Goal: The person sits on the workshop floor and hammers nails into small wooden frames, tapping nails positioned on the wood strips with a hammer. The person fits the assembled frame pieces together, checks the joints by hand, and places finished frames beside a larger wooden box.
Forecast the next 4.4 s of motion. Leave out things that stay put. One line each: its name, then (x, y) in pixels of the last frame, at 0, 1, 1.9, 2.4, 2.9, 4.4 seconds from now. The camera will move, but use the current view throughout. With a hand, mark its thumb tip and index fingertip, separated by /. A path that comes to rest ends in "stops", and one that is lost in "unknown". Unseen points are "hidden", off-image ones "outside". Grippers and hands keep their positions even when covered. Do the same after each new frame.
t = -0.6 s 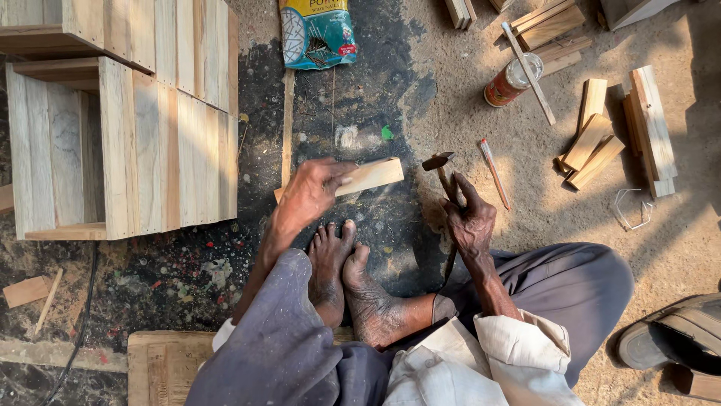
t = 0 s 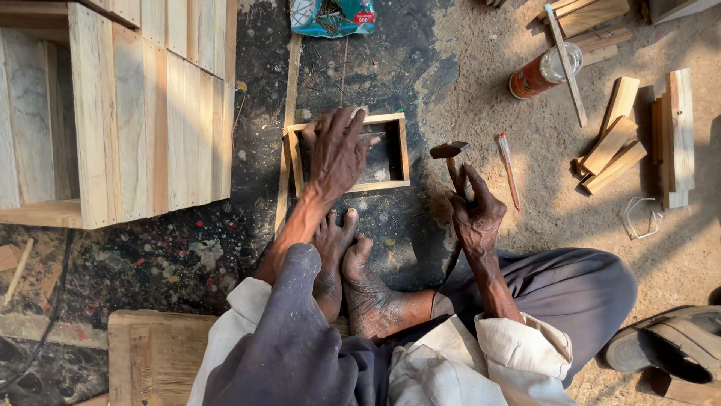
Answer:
small rectangular wooden frame: (347, 155) (357, 144) outside (14, 91) (1, 94) (10, 107)
wooden-handled hammer: (456, 175) (473, 191) (465, 172) stops
left hand: (372, 142)/(360, 115) (375, 183)/(371, 148) (46, 80)/(24, 77) (104, 89)/(66, 83) (106, 111)/(71, 90) (55, 72)/outside
right hand: (451, 193)/(470, 163) (472, 192)/(487, 164) (453, 177)/(471, 149) (453, 178)/(472, 150) (453, 179)/(471, 151) (446, 174)/(468, 145)

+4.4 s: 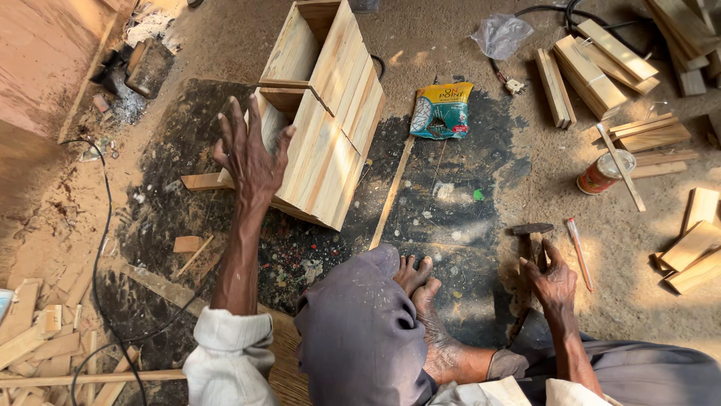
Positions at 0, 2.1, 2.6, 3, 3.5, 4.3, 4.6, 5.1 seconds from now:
wooden-handled hammer: (537, 251) (545, 270) stops
red-orange can: (605, 171) (605, 171) (605, 171) (601, 179) (652, 222) outside outside hidden
thin flat wooden glue stick: (621, 167) (621, 167) (621, 167) (613, 157) (673, 204) outside outside hidden
left hand: (293, 135)/(255, 104) (427, 289)/(425, 256) (426, 288)/(426, 261) (425, 292)/(425, 269) (414, 298)/(414, 271) (415, 277)/(395, 261) (417, 267)/(391, 263) (416, 266)/(390, 263)

